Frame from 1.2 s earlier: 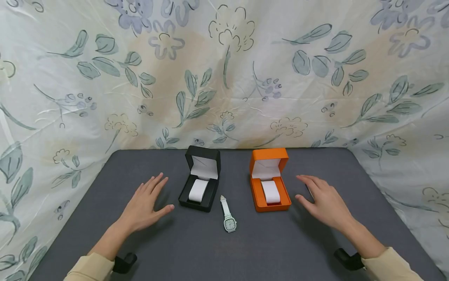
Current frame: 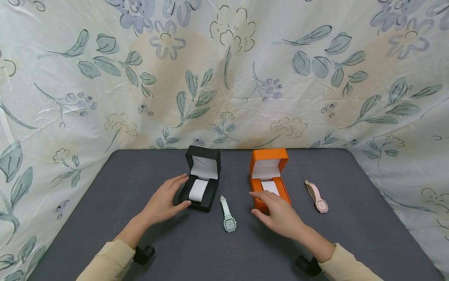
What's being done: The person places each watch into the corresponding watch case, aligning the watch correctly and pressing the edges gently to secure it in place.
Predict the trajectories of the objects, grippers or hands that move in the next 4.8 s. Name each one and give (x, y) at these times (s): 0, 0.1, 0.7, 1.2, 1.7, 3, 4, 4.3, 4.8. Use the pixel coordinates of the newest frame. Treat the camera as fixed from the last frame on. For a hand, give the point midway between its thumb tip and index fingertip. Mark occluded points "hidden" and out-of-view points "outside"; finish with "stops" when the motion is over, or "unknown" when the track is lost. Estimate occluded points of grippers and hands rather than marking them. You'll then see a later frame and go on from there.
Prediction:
mint green wristwatch: (229, 222) (229, 222) (229, 222) (229, 222) (229, 222) (228, 221) (230, 212) (231, 210) (234, 207)
white watch cushion: (198, 190) (198, 190) (198, 190) (198, 190) (198, 190) (199, 189) (199, 184) stops
left hand: (190, 190) (191, 190) (196, 190) (200, 190) (201, 189) (202, 189) (202, 184) stops
right hand: (252, 203) (248, 206) (235, 214) (232, 217) (231, 220) (233, 222) (234, 213) (235, 211) (238, 208)

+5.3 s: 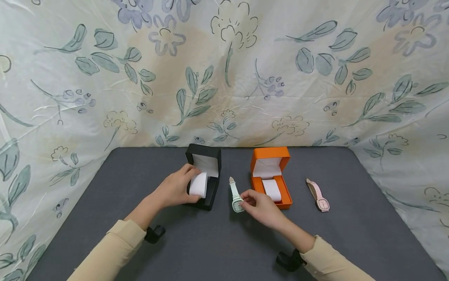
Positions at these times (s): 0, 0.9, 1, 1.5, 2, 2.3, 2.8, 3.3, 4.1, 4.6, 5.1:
white watch cushion: (199, 185) (206, 197) (209, 199) (221, 203) (224, 204) (225, 203) (225, 201) stops
left hand: (202, 185) (210, 198) (213, 199) (225, 203) (227, 204) (228, 204) (228, 202) stops

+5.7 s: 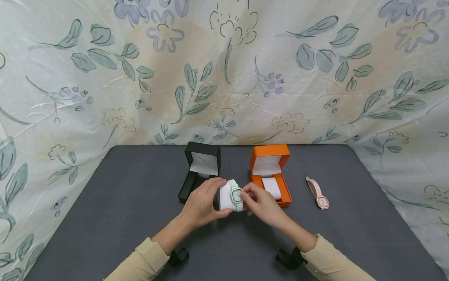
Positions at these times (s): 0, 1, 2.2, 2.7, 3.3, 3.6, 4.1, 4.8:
mint green wristwatch: (237, 195) (232, 188) (234, 188) (234, 188) (234, 190) (235, 192) (240, 194) (240, 195)

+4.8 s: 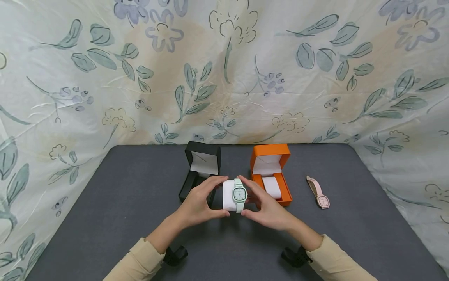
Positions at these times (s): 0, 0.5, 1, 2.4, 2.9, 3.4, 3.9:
mint green wristwatch: (240, 194) (242, 193) (239, 196) (239, 197) (235, 196) (227, 194) (224, 197)
white watch cushion: (232, 195) (234, 196) (238, 197) (237, 198) (234, 198) (226, 195) (223, 197)
left hand: (230, 196) (232, 198) (236, 199) (235, 198) (232, 198) (224, 197) (220, 199)
right hand: (241, 195) (241, 195) (240, 196) (238, 195) (236, 194) (234, 193) (229, 197)

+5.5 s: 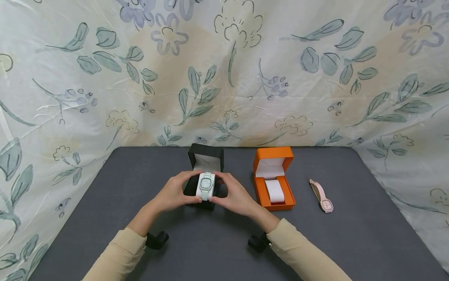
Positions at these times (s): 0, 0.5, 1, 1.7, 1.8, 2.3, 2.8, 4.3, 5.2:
right hand: (213, 186) (209, 186) (207, 186) (207, 187) (207, 187) (207, 189) (208, 188) (209, 185) (225, 163)

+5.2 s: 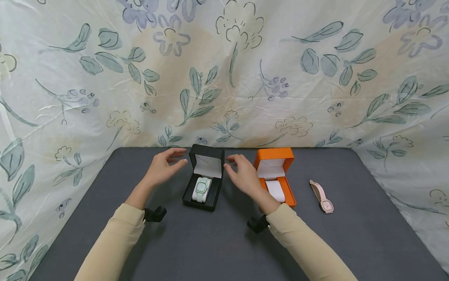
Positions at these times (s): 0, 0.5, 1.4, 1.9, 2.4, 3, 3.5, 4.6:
black hinged watch case: (204, 178) (204, 178) (204, 178) (204, 179) (203, 180) (202, 182) (201, 185) (201, 186)
left hand: (187, 156) (190, 144) (197, 147) (195, 149) (194, 152) (194, 158) (192, 165) (192, 180)
right hand: (227, 162) (224, 151) (221, 153) (220, 156) (219, 159) (217, 165) (214, 172) (211, 184)

